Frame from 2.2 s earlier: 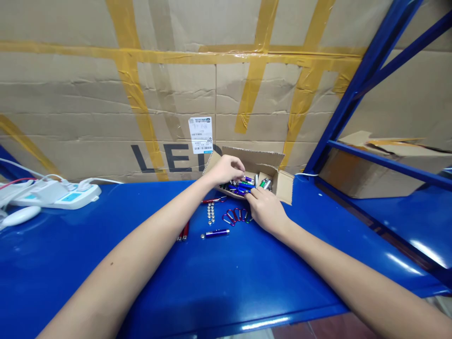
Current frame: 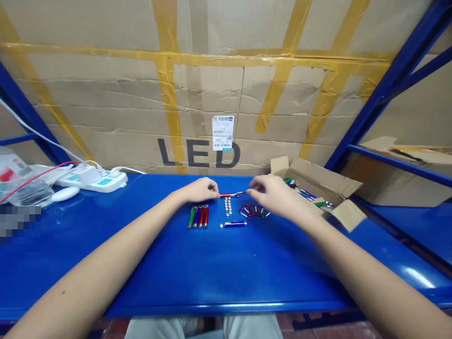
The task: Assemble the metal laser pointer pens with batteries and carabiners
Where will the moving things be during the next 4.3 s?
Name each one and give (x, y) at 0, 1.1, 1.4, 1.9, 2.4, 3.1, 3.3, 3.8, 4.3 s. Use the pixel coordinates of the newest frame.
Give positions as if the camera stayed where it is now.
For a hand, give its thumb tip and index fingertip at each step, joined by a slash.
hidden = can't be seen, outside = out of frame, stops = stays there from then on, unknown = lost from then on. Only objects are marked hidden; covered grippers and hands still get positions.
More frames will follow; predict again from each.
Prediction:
blue laser pointer pen: (235, 224) (235, 224) (235, 224) (235, 224) (235, 223) (235, 217) (238, 213) (237, 207) (231, 200)
silver button battery: (221, 225) (221, 225) (221, 225) (221, 225) (222, 225) (230, 216) (235, 214) hidden hidden
left hand: (218, 197)/(218, 199) (211, 195)/(211, 195) (217, 194)/(219, 195) (219, 209)/(221, 212) (221, 225)/(220, 225) (224, 219)/(227, 220) (234, 216)/(235, 217) (237, 214)/(234, 209) (234, 197)/(232, 194)
right hand: (251, 190)/(252, 190) (239, 200)/(231, 203) (242, 199)/(234, 202) (240, 204)/(239, 207) (241, 215)/(234, 222) (236, 225)/(236, 225) (238, 223)/(239, 222) (238, 215)/(237, 212) (233, 198)/(229, 198)

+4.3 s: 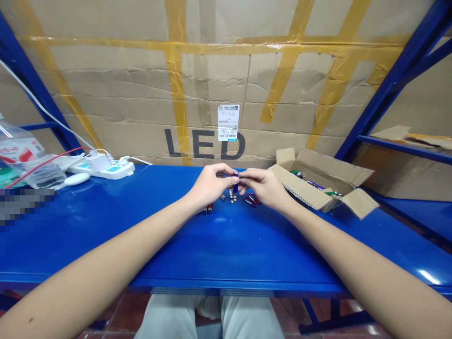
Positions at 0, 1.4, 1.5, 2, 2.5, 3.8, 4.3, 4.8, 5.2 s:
blue laser pointer pen: (236, 185) (241, 183) (242, 183) (241, 186) (240, 186) (219, 182) (219, 183) (216, 175) (230, 176)
blue pen end cap: hidden hidden hidden hidden hidden (223, 197) (223, 197) (222, 197) (238, 174)
left hand: (239, 179)/(237, 176) (238, 179)/(238, 188) (240, 182)/(239, 189) (241, 188)/(242, 188) (237, 187)/(236, 191) (226, 174)/(223, 178) (225, 174)/(222, 176) (222, 166)/(221, 170) (234, 178)/(237, 183)
right hand: (238, 178)/(234, 181) (248, 183)/(254, 192) (250, 184)/(256, 193) (244, 188)/(256, 194) (242, 190)/(254, 196) (263, 182)/(273, 184) (261, 177)/(267, 184) (224, 196)/(225, 200) (241, 173)/(240, 174)

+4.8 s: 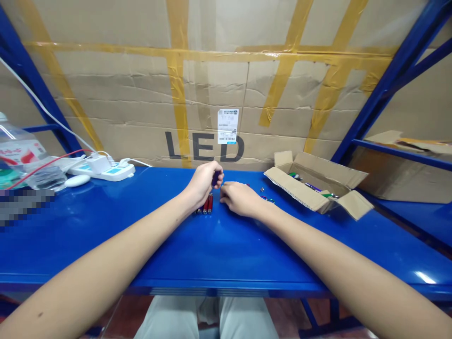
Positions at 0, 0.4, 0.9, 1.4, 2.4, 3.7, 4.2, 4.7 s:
blue laser pointer pen: (215, 177) (229, 178) (232, 181) (233, 181) (244, 197) (253, 155) hidden hidden
blue pen end cap: (222, 199) (237, 176) (238, 180) (238, 181) hidden hidden hidden hidden
left hand: (221, 168)/(220, 172) (233, 180)/(236, 185) (233, 182)/(234, 183) (231, 179)/(234, 182) (248, 184)/(252, 181) (255, 158)/(258, 162) (298, 163)/(300, 167) (215, 180)/(220, 181)
right hand: (223, 197)/(224, 202) (240, 175)/(239, 176) (235, 179)/(240, 183) (235, 181)/(244, 185) (241, 176)/(245, 180) (263, 190)/(261, 192) (311, 171)/(312, 171) (241, 190)/(236, 194)

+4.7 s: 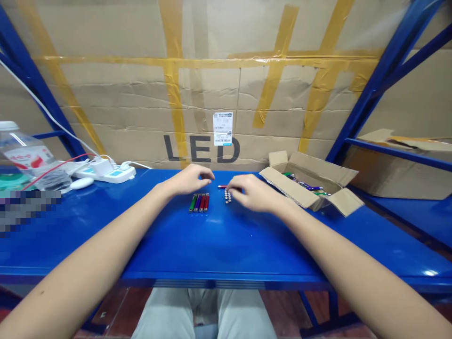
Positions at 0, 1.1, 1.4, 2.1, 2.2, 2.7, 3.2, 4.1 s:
red laser pointer pen: (207, 202) (206, 207) (217, 211) (244, 188) (244, 188) (245, 188) (246, 181) (238, 184)
left hand: (210, 180)/(216, 181) (207, 190)/(210, 194) (209, 188)/(210, 191) (228, 201)/(225, 200) (228, 201)/(225, 199) (223, 201)/(225, 204) (220, 200)/(219, 204) (228, 177)/(230, 178)
right hand: (234, 189)/(230, 194) (205, 215)/(209, 215) (221, 212)/(222, 212) (247, 189)/(244, 190) (247, 188)/(243, 189) (247, 188)/(244, 189) (248, 184)/(246, 185) (239, 188)/(234, 189)

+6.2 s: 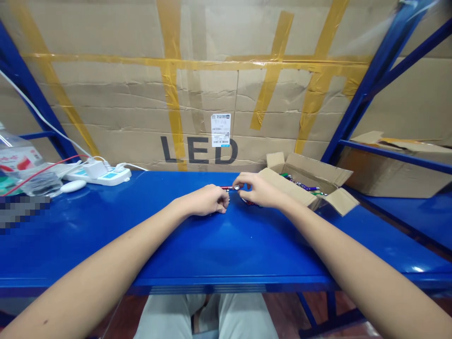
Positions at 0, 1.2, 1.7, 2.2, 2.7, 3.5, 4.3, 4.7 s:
red pen end cap: hidden hidden hidden hidden hidden (211, 203) (228, 181) (229, 180)
left hand: (223, 210)/(224, 212) (230, 187)/(234, 190) (234, 188)/(238, 188) (215, 179)/(215, 182) (207, 192)/(211, 193) (211, 204)/(209, 207) (223, 179)/(227, 180) (227, 180)/(228, 182)
right hand: (243, 192)/(234, 192) (239, 194)/(236, 195) (233, 193)/(228, 192) (236, 190)/(231, 188) (235, 191)/(231, 192) (236, 190)/(232, 191) (237, 188)/(229, 190) (233, 187)/(227, 182)

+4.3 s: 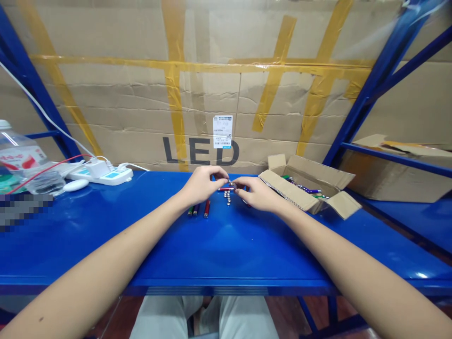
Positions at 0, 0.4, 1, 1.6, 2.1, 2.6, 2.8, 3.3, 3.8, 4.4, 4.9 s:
red laser pointer pen: (239, 188) (238, 185) (234, 186) (237, 188) (238, 190) (241, 187) (240, 185) (243, 192) (248, 196) (248, 191) (235, 187)
left hand: (225, 180)/(228, 181) (229, 181)/(230, 183) (231, 184)/(231, 187) (230, 187)/(230, 189) (230, 186)/(229, 188) (232, 184)/(230, 187) (233, 184)/(230, 187) (234, 189)/(236, 191) (234, 193)/(235, 196) (232, 187)/(237, 189) (238, 201)/(240, 175)
right hand: (239, 190)/(230, 191) (235, 188)/(229, 183) (234, 189)/(235, 189) (233, 188)/(236, 192) (232, 184)/(239, 198) (235, 189)/(236, 185) (237, 186)/(238, 189) (238, 189)/(246, 194) (243, 195)/(246, 199) (240, 188)/(246, 193) (233, 176)/(233, 182)

